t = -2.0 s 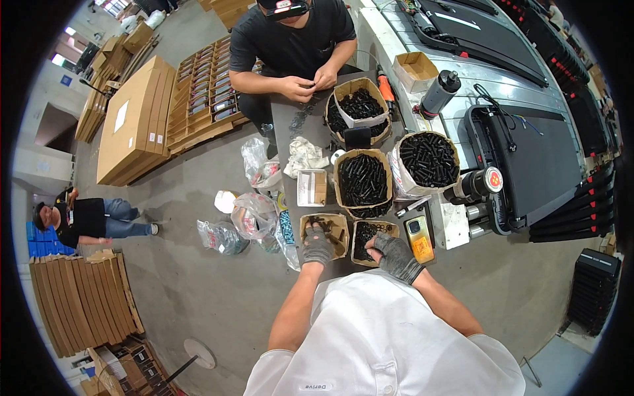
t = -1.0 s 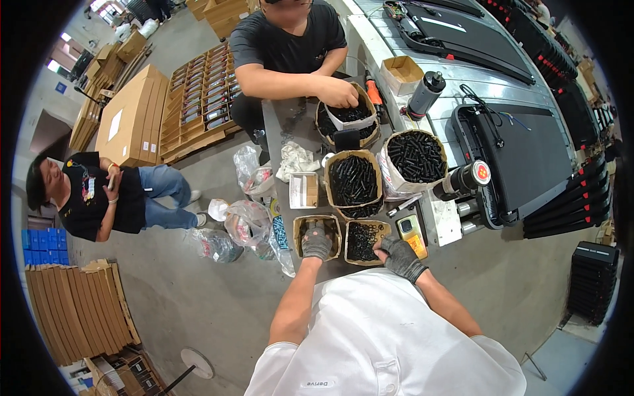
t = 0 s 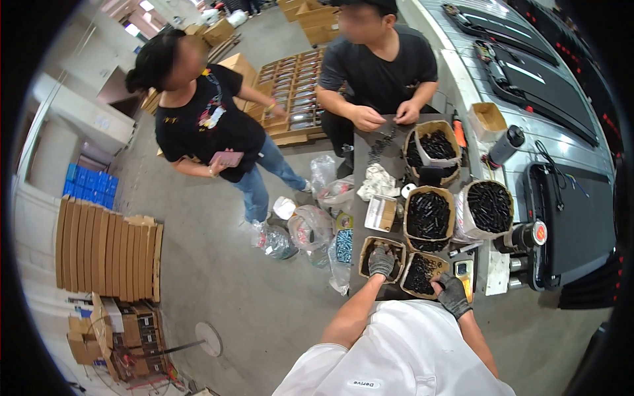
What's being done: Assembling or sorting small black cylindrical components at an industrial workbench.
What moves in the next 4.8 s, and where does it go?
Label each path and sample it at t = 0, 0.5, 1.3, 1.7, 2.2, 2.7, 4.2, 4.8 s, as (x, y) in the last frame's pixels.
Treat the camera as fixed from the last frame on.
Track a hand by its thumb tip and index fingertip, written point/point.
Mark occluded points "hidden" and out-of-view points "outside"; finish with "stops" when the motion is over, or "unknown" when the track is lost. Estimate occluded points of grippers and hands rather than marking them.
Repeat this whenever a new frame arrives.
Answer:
black bolt: hidden hidden hidden (376, 274) (376, 280) (380, 278) (407, 269) (411, 268)
left hand: (390, 251)/(386, 248) (398, 272)/(397, 268) (399, 266)/(399, 262) (372, 274)/(373, 270) (373, 282)/(374, 278) (380, 284)/(381, 278) (402, 269)/(405, 266) (407, 271)/(409, 269)
right hand: (433, 285)/(433, 281) (400, 273)/(401, 265) (409, 264)/(410, 261) (431, 286)/(432, 277) (413, 284)/(417, 273) (420, 274)/(421, 269) (420, 270)/(416, 271) (421, 265)/(419, 264)

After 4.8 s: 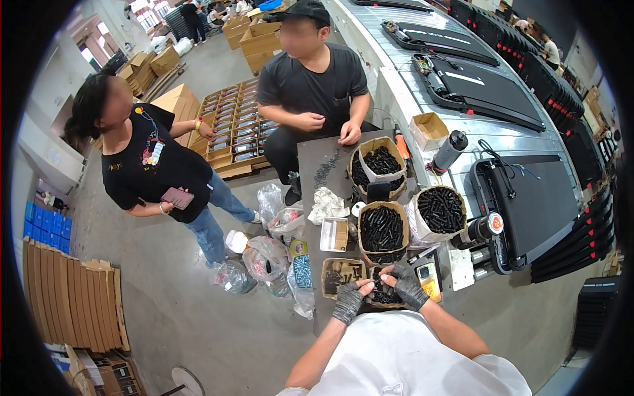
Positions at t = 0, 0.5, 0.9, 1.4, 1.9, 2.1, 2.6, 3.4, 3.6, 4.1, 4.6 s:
black bolt: (374, 281) (372, 280) (378, 279) (375, 275) (378, 275) (381, 275) (382, 274) (376, 272) (357, 266) stops
handful of small black washers: (386, 287) (386, 286) hidden hidden hidden hidden hidden hidden (377, 271) (381, 277) (380, 277)
left hand: (370, 284)/(373, 282) (367, 281)/(370, 280) (375, 282)/(377, 280) (374, 277)/(377, 276) (374, 279)/(379, 275) (376, 279)/(380, 274) (378, 279)/(380, 274) (371, 278)/(371, 273) (355, 272)/(355, 267) stops
right hand: (384, 276)/(381, 276) (385, 277)/(381, 275) (387, 276)/(384, 277) (382, 276)/(380, 272) (384, 279)/(383, 275) (384, 278)/(384, 275) (385, 277)/(385, 274) (387, 272)/(383, 270) (387, 268)/(377, 261) (387, 273)/(378, 266) (390, 276)/(376, 269)

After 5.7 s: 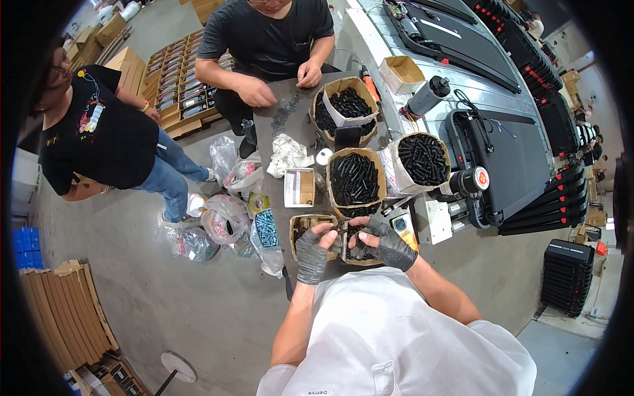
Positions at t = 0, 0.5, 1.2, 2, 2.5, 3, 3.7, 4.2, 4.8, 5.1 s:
black bolt: (339, 228) (342, 231) (342, 230) (344, 231) (351, 236) (351, 232) (351, 225) (355, 219) hidden hidden
left hand: (335, 233)/(332, 226) (338, 235)/(336, 228) (339, 236)/(337, 229) (342, 235)/(340, 229) (352, 242)/(349, 231) (351, 248)/(351, 241) (351, 232)/(349, 225) (351, 221)/(350, 215) (328, 173)/(320, 172) (326, 171)/(321, 165)
right hand: (363, 234)/(352, 226) (358, 235)/(350, 227) (359, 233)/(353, 233) (355, 239)/(352, 231) (358, 239)/(356, 233) (356, 244)/(352, 237) (363, 225)/(346, 230) (357, 221)/(343, 225) (363, 229)/(351, 227) (363, 230)/(351, 228)

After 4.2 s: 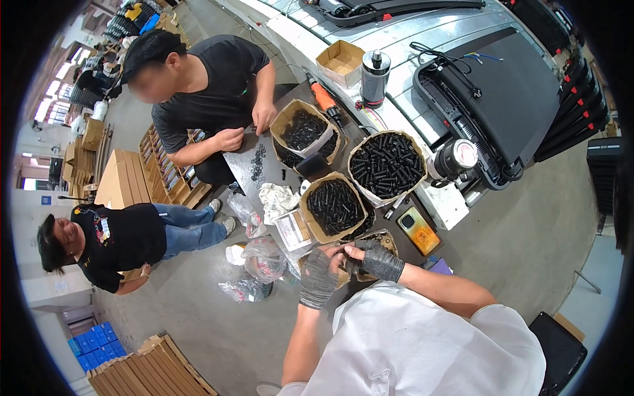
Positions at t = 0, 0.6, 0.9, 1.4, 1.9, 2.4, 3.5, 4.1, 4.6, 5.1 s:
left hand: (338, 254)/(336, 248) (310, 208)/(303, 210) (307, 208)/(300, 204) (326, 270)/(320, 263) (334, 258)/(328, 251) (343, 264)/(340, 261) (354, 260)/(355, 254) (350, 262)/(347, 255) (336, 272)/(335, 264) (338, 273)/(337, 264)
right hand: (349, 248)/(340, 253) (361, 250)/(351, 249) (362, 250)/(352, 250) (375, 253)/(367, 252) (378, 251)/(372, 251) (363, 265)/(361, 262) (359, 266)/(360, 260) (359, 258)/(357, 256) (376, 262)/(361, 258) (371, 268)/(358, 257)

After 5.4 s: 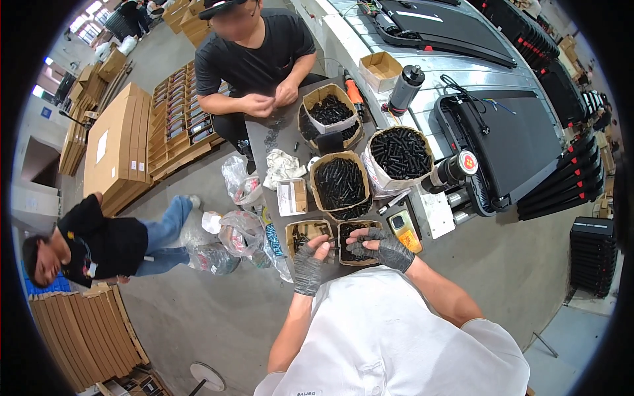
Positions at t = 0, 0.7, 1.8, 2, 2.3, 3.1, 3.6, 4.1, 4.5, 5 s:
black bolt: (332, 241) (337, 245) (338, 243) (337, 243) (338, 243) (348, 245) (351, 247) (352, 246) stops
left hand: (327, 245)/(327, 237) (331, 248)/(333, 242) (333, 247)/(336, 242) (333, 246)/(335, 242) (333, 246)/(335, 241) (343, 249)/(345, 245) (347, 252)/(348, 247) (348, 250)/(347, 245) (347, 249)/(347, 243) (349, 243)/(353, 242)

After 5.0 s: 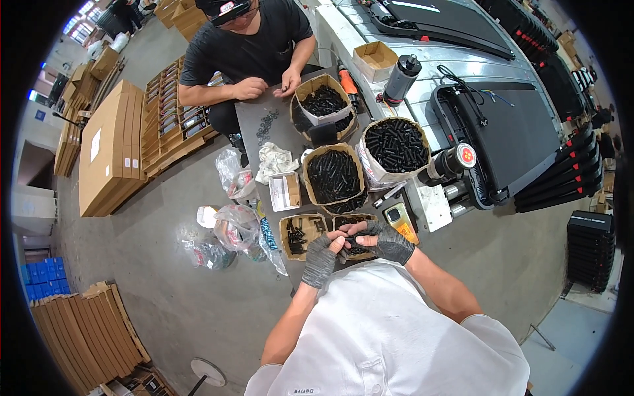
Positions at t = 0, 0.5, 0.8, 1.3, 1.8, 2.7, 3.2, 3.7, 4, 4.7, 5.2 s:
black bolt: (348, 236) (346, 233) (347, 232) (344, 231) (343, 234) (323, 247) (325, 243) (333, 244) (339, 237) (337, 232) (339, 237)
left hand: (343, 238)/(348, 237) (341, 237)/(344, 233) (342, 237)/(342, 232) (339, 235)/(341, 230) (338, 237)/(341, 234) (318, 249)/(321, 246) (320, 247)/(322, 244) (329, 246)/(332, 242) (334, 242)/(336, 237) stops
right hand: (359, 240)/(349, 232) (356, 232)/(348, 228) (357, 228)/(349, 225) (358, 229)/(350, 225) (358, 227)/(354, 221) (340, 241)/(339, 225) (358, 229)/(348, 231) (357, 236)/(350, 235) (351, 234)/(347, 232) stops

